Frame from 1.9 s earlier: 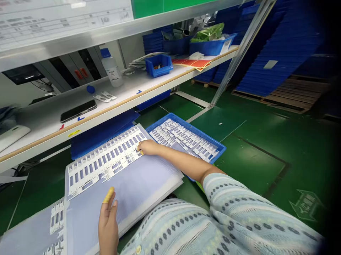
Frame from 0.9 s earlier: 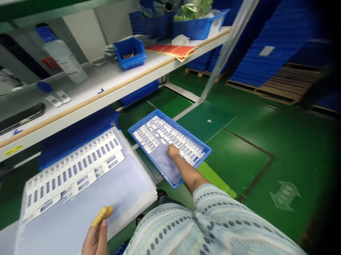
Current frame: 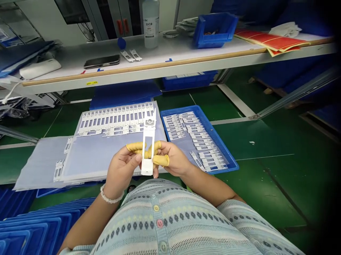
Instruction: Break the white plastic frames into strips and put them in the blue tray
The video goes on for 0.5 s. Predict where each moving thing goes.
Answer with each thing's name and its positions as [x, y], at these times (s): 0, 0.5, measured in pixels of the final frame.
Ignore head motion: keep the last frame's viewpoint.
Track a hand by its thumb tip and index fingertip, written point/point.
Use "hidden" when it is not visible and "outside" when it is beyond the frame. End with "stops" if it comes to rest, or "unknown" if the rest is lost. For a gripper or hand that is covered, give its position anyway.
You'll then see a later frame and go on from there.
white plastic frame: [149, 144] [127, 150]
left hand: [141, 154]/[144, 146] [123, 161]/[126, 156]
right hand: [155, 160]/[151, 157] [131, 167]/[133, 162]

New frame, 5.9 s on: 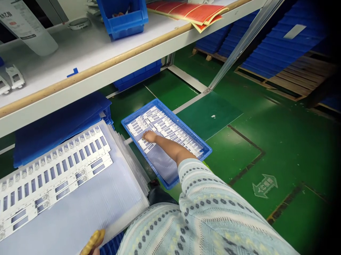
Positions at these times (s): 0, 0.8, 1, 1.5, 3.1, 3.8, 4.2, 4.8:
pair of white plastic frames: [148, 145] [147, 145] [146, 141] outside hidden outside outside outside
pair of white plastic frames: [144, 140] [144, 141] [143, 137] outside hidden hidden outside hidden
right hand: [146, 139]/[145, 140] [152, 146]/[148, 142] [149, 145]/[145, 139] [110, 246]/[106, 244] unknown

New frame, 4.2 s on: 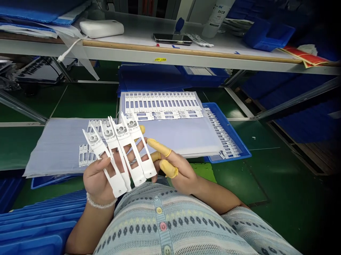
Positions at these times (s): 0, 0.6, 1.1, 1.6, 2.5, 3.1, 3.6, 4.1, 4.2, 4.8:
pair of white plastic frames: [135, 150] [136, 151] [139, 135] [131, 137] [130, 139] hidden hidden hidden hidden [127, 139]
pair of white plastic frames: [108, 158] [111, 162] [102, 141] [103, 143] [106, 143] [113, 151] [115, 156] [117, 155] [118, 154] [137, 137]
left hand: [106, 154]/[118, 126] [112, 158]/[125, 132] [108, 138]/[108, 133] [108, 140]/[106, 139] [111, 141]/[109, 136] [116, 151]/[118, 127] [122, 160]/[123, 128] [128, 160]/[130, 131] [129, 159]/[132, 131] [125, 149]/[118, 128]
right hand: [162, 167]/[148, 142] [143, 188]/[134, 171] [137, 155]/[136, 143] [130, 155]/[128, 144] [134, 156]/[127, 145] [132, 176]/[124, 144] [137, 182]/[126, 151] [134, 189]/[125, 175] [132, 185]/[125, 173] [139, 157]/[134, 147]

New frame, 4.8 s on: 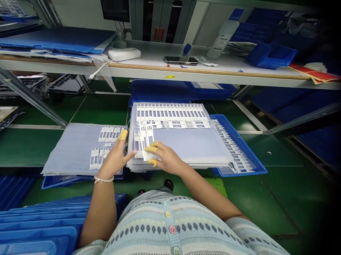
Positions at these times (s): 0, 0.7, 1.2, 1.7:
left hand: [136, 152]/[130, 134] [137, 159]/[137, 145] [139, 159]/[137, 144] [140, 159]/[137, 142]
right hand: [148, 162]/[144, 152] [150, 159]/[146, 150] [151, 160]/[147, 151] [152, 141]/[149, 138]

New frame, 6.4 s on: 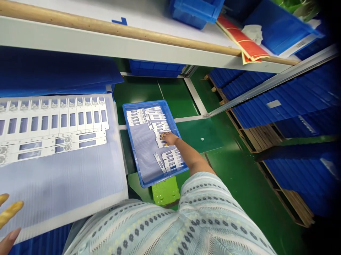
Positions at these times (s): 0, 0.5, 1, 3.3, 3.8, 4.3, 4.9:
pair of white plastic frames: [161, 142] [162, 141] [136, 162] hidden outside [3, 193] [1, 196]
bunch of three white plastic frames: [159, 134] [160, 135] [131, 143] hidden hidden outside hidden
right hand: [166, 145]/[162, 140] [165, 145]/[163, 140] [135, 164]/[130, 153] unknown

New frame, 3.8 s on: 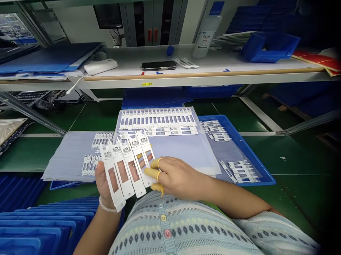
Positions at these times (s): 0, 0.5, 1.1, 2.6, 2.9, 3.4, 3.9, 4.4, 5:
pair of white plastic frames: [145, 159] [142, 152] [142, 153] [144, 155] [141, 153] [143, 153] [140, 153] hidden hidden
bunch of three white plastic frames: [117, 166] [101, 162] [93, 162] [76, 119] [93, 150] [100, 159] [104, 158] [113, 151] [117, 147]
right hand: [152, 184]/[151, 174] [144, 166]/[143, 159] [143, 154]/[142, 151] [137, 139]/[136, 138] [143, 166]/[142, 157] [142, 169]/[142, 159] [140, 170]/[139, 161] [130, 176]/[129, 145] [136, 171]/[135, 140]

